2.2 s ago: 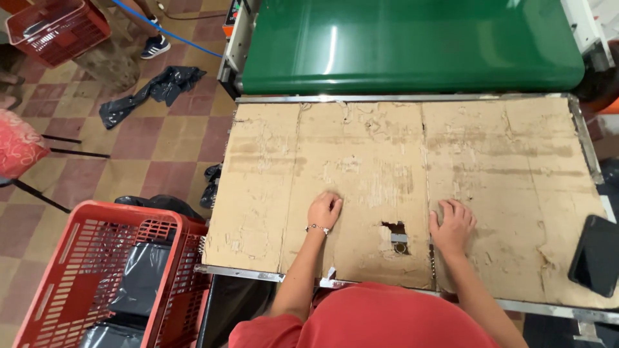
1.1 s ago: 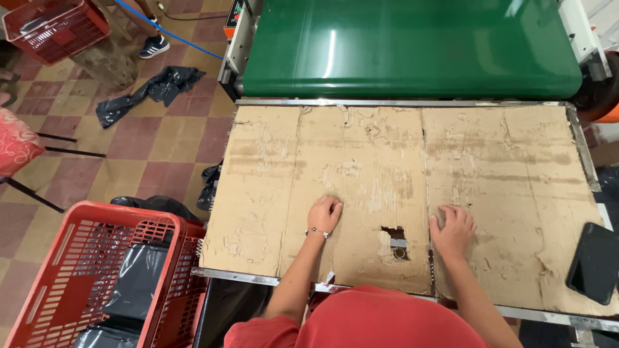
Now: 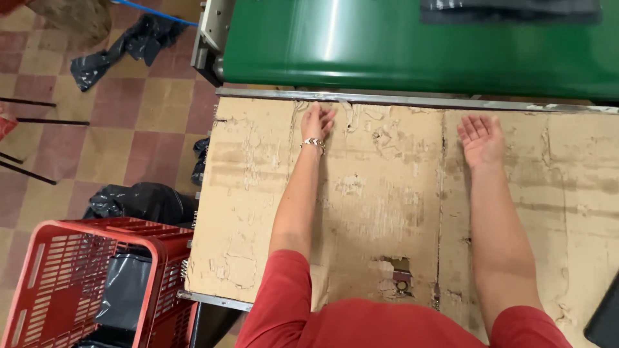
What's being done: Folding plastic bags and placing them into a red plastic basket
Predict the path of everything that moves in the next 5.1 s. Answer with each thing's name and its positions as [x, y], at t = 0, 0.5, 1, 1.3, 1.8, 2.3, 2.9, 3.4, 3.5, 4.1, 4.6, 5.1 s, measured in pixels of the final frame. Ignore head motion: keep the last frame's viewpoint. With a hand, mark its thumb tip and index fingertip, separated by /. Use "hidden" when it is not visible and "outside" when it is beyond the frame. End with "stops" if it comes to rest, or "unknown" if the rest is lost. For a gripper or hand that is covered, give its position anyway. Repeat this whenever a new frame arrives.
stack of black plastic bags: hidden [300, 70] [301, 184] [306, 219] [304, 222] [299, 206] [299, 211] [300, 227] [299, 226] [272, 243] [261, 324] [308, 203]
stack of black plastic bags: [510, 11] [504, 85] [453, 271] stops
left hand: [317, 102]/[322, 108] [293, 115]/[302, 113] [290, 280]/[291, 289] [290, 284]/[285, 275] [293, 224]/[296, 206] [283, 261]/[288, 257] [305, 307]/[293, 268] [299, 310]/[312, 310] [291, 313]/[298, 299] [188, 322]/[202, 307] [158, 335]/[163, 333] [232, 222]/[237, 217]
right hand: [497, 116]/[484, 115] [498, 140]/[489, 132] [398, 239]/[375, 251] [390, 250]/[385, 247] [360, 292]/[371, 278] [369, 281]/[371, 272] [379, 277]/[376, 274] [381, 286]/[377, 283] [363, 294]/[381, 277] [340, 316]/[338, 293] outside [354, 177]/[361, 160]

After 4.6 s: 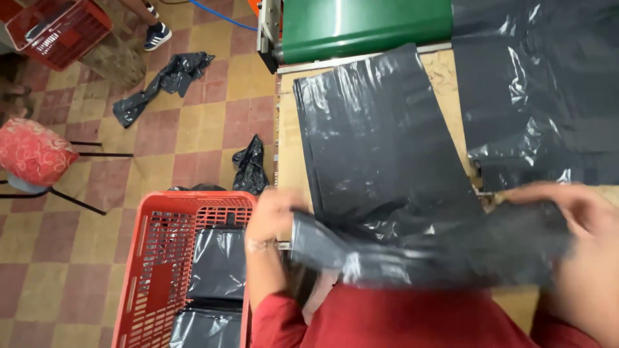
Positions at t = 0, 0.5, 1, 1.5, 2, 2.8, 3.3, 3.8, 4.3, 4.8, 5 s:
stack of black plastic bags: [397, 179] [376, 142] [375, 138] [367, 146] [374, 144] [362, 149] [366, 149] [370, 149] [381, 188] [377, 193] [376, 194]
left hand: [305, 212]/[305, 215] [309, 168]/[310, 168] [335, 200]/[323, 196] [331, 211]/[319, 204] [324, 215]/[315, 211] [385, 159]/[375, 134] [384, 148]/[377, 134] [306, 121]/[337, 125] [304, 161]/[304, 159] [358, 150]/[351, 134] [371, 145]/[371, 138]
right hand: [552, 209]/[513, 201] [426, 84]/[425, 75] [453, 196]/[469, 190] [463, 199]/[470, 193] [477, 202]/[479, 202] [380, 128]/[378, 109] [393, 95]/[409, 85] [399, 96]/[402, 89] [456, 178]/[433, 177] [404, 143]/[402, 134] [394, 147]/[394, 140]

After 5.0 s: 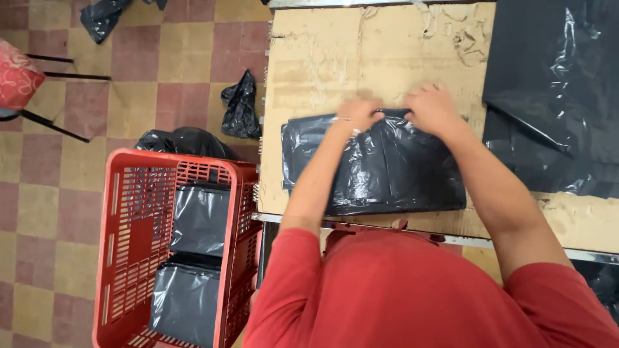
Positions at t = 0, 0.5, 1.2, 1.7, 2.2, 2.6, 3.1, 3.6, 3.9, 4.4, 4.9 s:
stack of black plastic bags: [375, 162] [384, 158] [386, 182] [388, 188] [406, 184] stops
stack of black plastic bags: [555, 97] [555, 97] [555, 97] [555, 97] [505, 68] [509, 69] [501, 63] [503, 57] [505, 53] [513, 48] [535, 79]
left hand: [382, 114]/[383, 103] [367, 157]/[362, 126] [374, 237]/[370, 229] [331, 164]/[321, 159] [505, 160]/[492, 149] [550, 146]/[519, 148] [494, 142]/[479, 141] [577, 166]/[587, 152] [586, 173]/[537, 145] [564, 186]/[579, 143] [605, 252]/outside
right hand: [407, 118]/[408, 108] [370, 142]/[369, 118] [364, 238]/[361, 217] [430, 206]/[418, 201] outside outside outside outside outside outside outside

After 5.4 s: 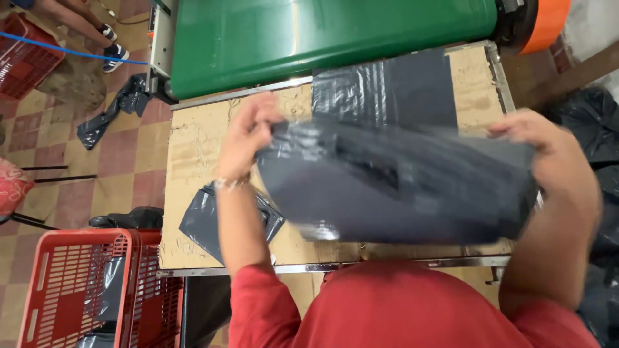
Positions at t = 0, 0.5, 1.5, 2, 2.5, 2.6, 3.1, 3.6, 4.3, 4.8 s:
stack of black plastic bags: [392, 159] [388, 139] [392, 147] [393, 188] [395, 184] [387, 186] [392, 192] [395, 183] [423, 202] [436, 213]
left hand: [266, 136]/[276, 120] [328, 173]/[318, 169] [396, 170]/[396, 159] [344, 180]/[352, 169] [344, 163]/[332, 146] [375, 170]/[369, 147] [347, 249]/[345, 223] [346, 238]/[340, 225] [384, 172]/[392, 198] [396, 189]/[393, 180]
right hand: [521, 153]/[497, 136] [440, 103]/[450, 100] [433, 94]/[449, 91] [456, 178]/[449, 181] [444, 170]/[431, 168] [392, 164]/[389, 152] [425, 229]/[425, 198] [434, 215]/[445, 212] [450, 247]/[442, 245] [465, 244]/[464, 246]

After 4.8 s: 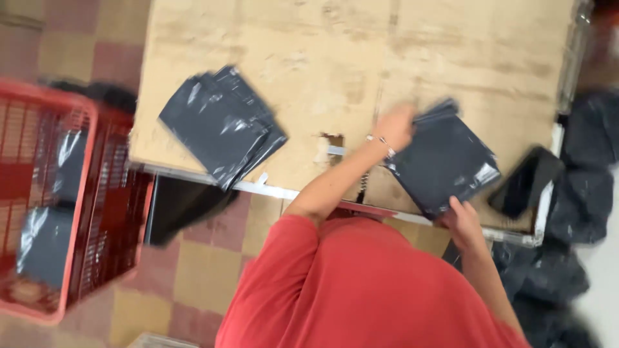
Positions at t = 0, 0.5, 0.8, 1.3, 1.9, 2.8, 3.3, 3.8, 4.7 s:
stack of black plastic bags: [222, 126] [222, 126] [241, 122] [233, 127] [239, 128] hidden hidden hidden hidden
stack of black plastic bags: [445, 160] [403, 148] [380, 159] [285, 129] [225, 123] [202, 142] [21, 172] [98, 178] [73, 187]
left hand: [411, 125]/[410, 114] [290, 136]/[289, 128] [186, 105]/[173, 98] [195, 85]/[197, 82] [187, 97]/[182, 93] [167, 136]/[157, 123] outside [97, 204]/[72, 188] [78, 190]/[51, 176]
right hand: [454, 195]/[451, 196] [437, 162]/[449, 149] [407, 159]/[417, 163] [311, 143]/[326, 140] [252, 148]/[272, 123] [239, 129]/[243, 113] [24, 156]/[29, 143] [120, 161]/[122, 143] [122, 161]/[116, 153]

